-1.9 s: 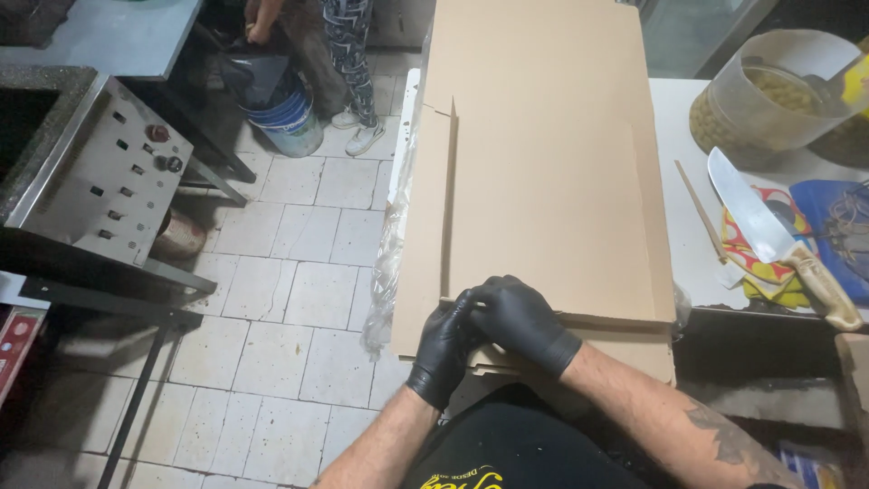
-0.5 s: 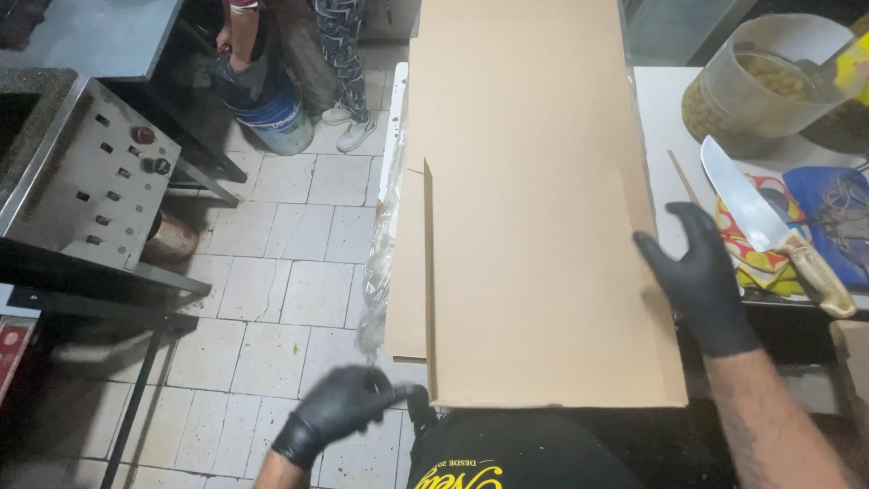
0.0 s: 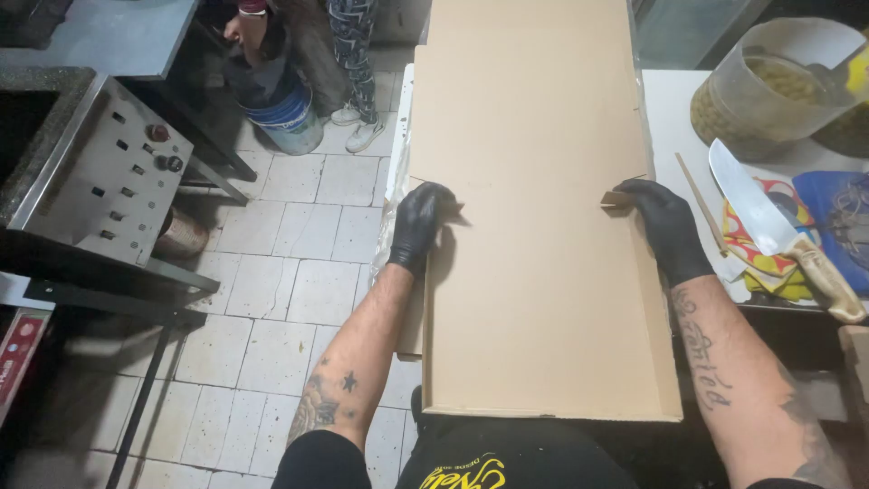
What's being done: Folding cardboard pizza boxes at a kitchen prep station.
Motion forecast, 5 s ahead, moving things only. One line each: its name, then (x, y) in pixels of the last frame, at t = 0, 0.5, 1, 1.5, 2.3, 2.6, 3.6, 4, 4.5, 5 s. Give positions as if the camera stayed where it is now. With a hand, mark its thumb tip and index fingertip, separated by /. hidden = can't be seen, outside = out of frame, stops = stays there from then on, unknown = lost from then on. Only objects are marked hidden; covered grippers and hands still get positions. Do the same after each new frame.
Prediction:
left hand: (442, 194)/(449, 195) (431, 151)/(412, 145) (436, 140)/(414, 147) (430, 114)/(433, 106) (456, 110)/(450, 104) (460, 105)/(445, 82) (489, 108)/(447, 67) (486, 161)/(445, 112) (476, 142)/(439, 118) (437, 177)/(444, 183)
right hand: (637, 200)/(624, 192) (650, 157)/(653, 157) (624, 152)/(638, 169) (633, 121)/(647, 143) (558, 167)/(596, 110) (569, 116)/(592, 106) (559, 119)/(584, 79) (570, 110)/(593, 83) (627, 172)/(632, 174) (617, 171)/(617, 181)

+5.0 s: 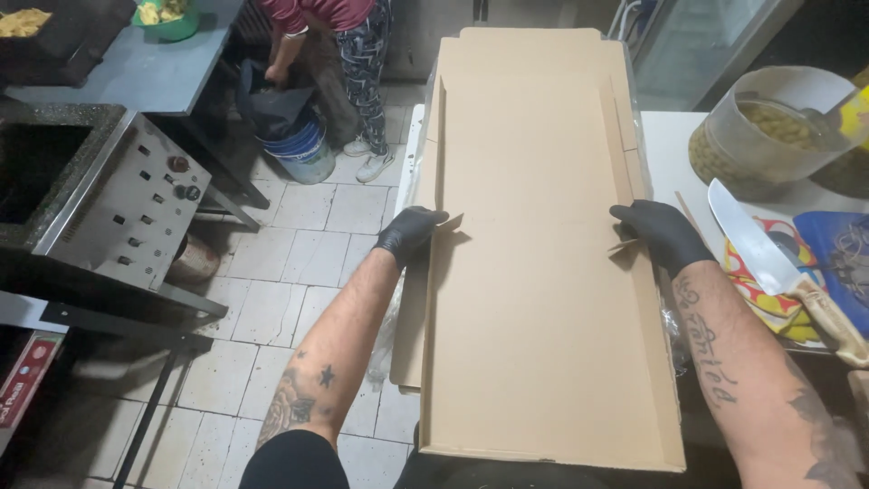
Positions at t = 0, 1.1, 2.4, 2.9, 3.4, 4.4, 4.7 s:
brown cardboard pizza box: (532, 238) (546, 321) (550, 276) (538, 244) (532, 248) (546, 241) (546, 238)
left hand: (442, 212)/(449, 217) (451, 269)/(447, 241) (444, 380)/(441, 306) (428, 324)/(427, 269) (440, 328)/(419, 270) (410, 296)/(427, 263) (412, 293)/(432, 261)
right hand: (619, 207)/(619, 217) (650, 266)/(636, 255) (646, 403)/(661, 322) (633, 363)/(646, 306) (598, 377)/(624, 315) (617, 364)/(628, 319) (618, 360)/(628, 318)

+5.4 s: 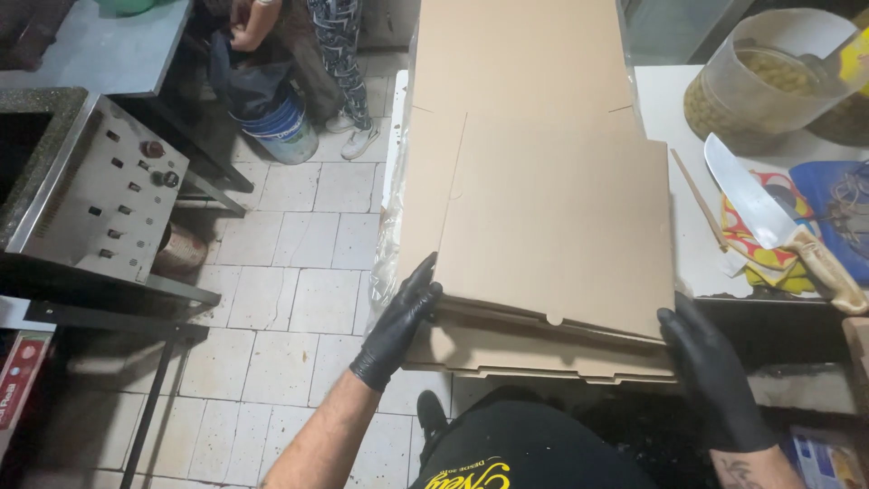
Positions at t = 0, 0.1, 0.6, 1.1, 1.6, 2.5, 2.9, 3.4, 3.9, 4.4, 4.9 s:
brown cardboard pizza box: (559, 228) (560, 226) (560, 228) (599, 217) outside hidden hidden hidden hidden hidden hidden
brown cardboard pizza box: (523, 82) (523, 82) (523, 82) (523, 82) (523, 82) (523, 189) (534, 176) (539, 178) (537, 166) (531, 168) (528, 173)
left hand: (435, 286)/(429, 258) (439, 284)/(435, 252) (437, 295)/(430, 264) (472, 264)/(451, 217) (646, 226)/(659, 186) (438, 249)/(410, 231) (435, 248)/(408, 247) (429, 237)/(411, 257) (450, 230)/(438, 204) (504, 195)/(457, 146) (507, 191)/(458, 142)
right hand: (668, 331)/(671, 301) (666, 342)/(661, 314) (670, 361)/(667, 322) (683, 350)/(682, 328) outside outside (657, 261)/(673, 250) (685, 253)/(673, 244) (625, 242)/(645, 206) (580, 278)/(627, 213) (564, 233)/(608, 181)

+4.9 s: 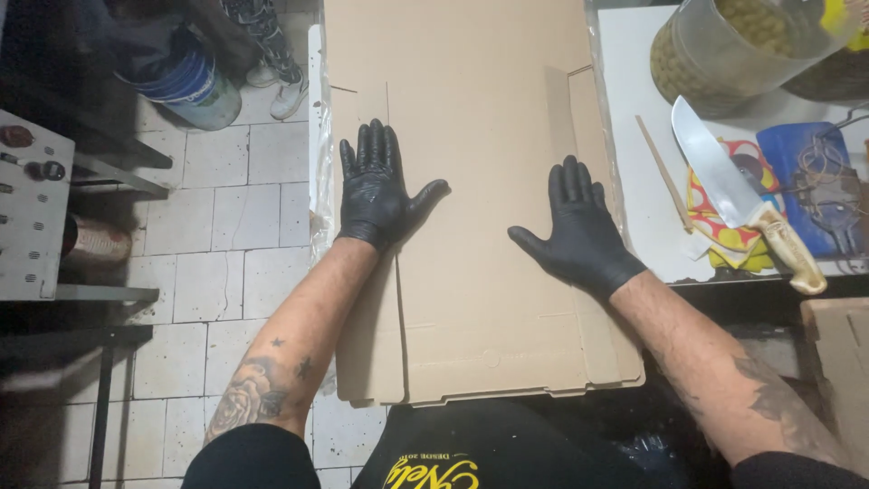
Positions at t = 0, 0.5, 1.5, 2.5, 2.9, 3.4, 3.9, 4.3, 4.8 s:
brown cardboard pizza box: (468, 170) (457, 188) (469, 192) (465, 190) (462, 163) (465, 142) (461, 138) (449, 126) (446, 126)
left hand: (447, 190)/(383, 130) (460, 324)/(384, 258) (386, 318)/(386, 332) (421, 388)/(405, 341) (434, 417)/(395, 334) (424, 318)/(398, 327) (444, 343)/(417, 338) (490, 334)/(505, 333) (490, 334)/(504, 338)
right hand: (515, 233)/(561, 167) (541, 216)/(566, 177) (589, 318)/(582, 304) (580, 387)/(578, 318) (585, 392)/(580, 321) (574, 319)/(572, 294) (543, 339)/(545, 322) (506, 341)/(498, 324) (495, 341)/(496, 320)

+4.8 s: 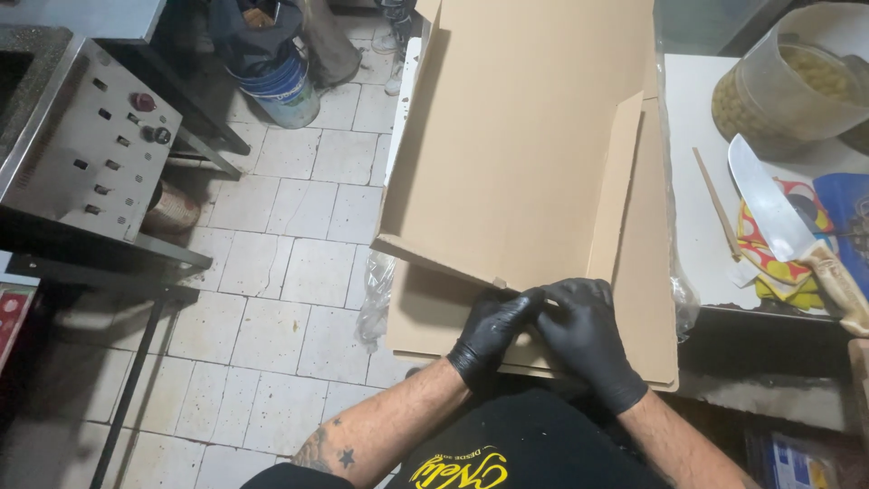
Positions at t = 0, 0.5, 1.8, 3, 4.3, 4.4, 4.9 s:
brown cardboard pizza box: (527, 115) (528, 123) (538, 144) (538, 163) (547, 199) (554, 190) (545, 182)
left hand: (540, 293)/(550, 306) (450, 260)/(456, 279) (456, 299)/(475, 312) (434, 175)/(424, 140) (448, 99)/(443, 99) (449, 102)/(442, 94) (512, 140)/(456, 92)
right hand: (537, 316)/(540, 299) (556, 317)/(562, 292) (473, 322)/(464, 305) (645, 173)/(646, 149) (667, 111)/(677, 134) (675, 103)/(676, 124) (594, 147)/(631, 102)

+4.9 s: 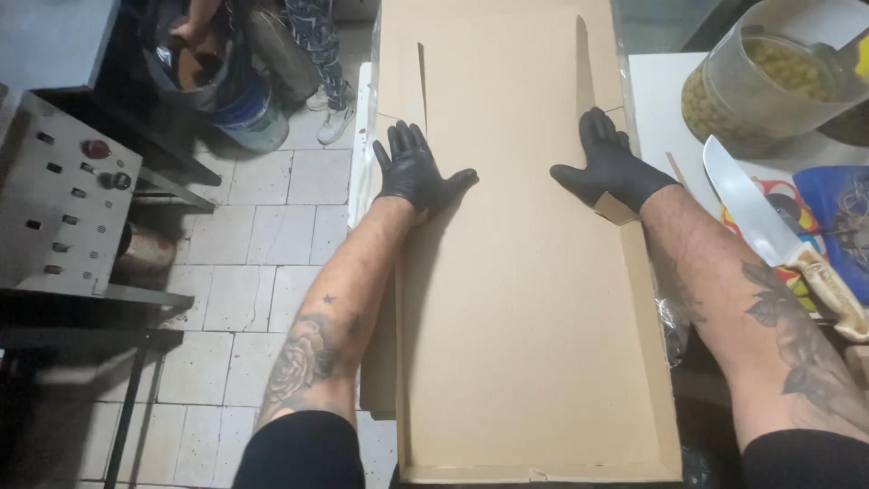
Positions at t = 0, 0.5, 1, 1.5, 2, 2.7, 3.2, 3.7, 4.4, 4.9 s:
brown cardboard pizza box: (513, 211) (502, 212) (501, 198) (502, 206) (513, 206) (513, 184) (526, 211) (546, 279) (539, 361) (536, 338)
left hand: (474, 172)/(410, 125) (471, 133)/(417, 79) (455, 86)/(417, 57) (467, 96)/(417, 45) (432, 154)/(411, 127) (418, 191)/(405, 192) (408, 225)/(399, 214) (399, 238)/(396, 234) (379, 475)/(401, 384) (404, 460)/(404, 351)
right hand: (560, 170)/(594, 119) (571, 112)/(588, 118) (549, 111)/(578, 65) (542, 122)/(580, 68) (547, 124)/(581, 71) (627, 138)/(621, 155) (627, 208)/(629, 184) (628, 224)/(623, 202) (768, 317)/(741, 276) unknown

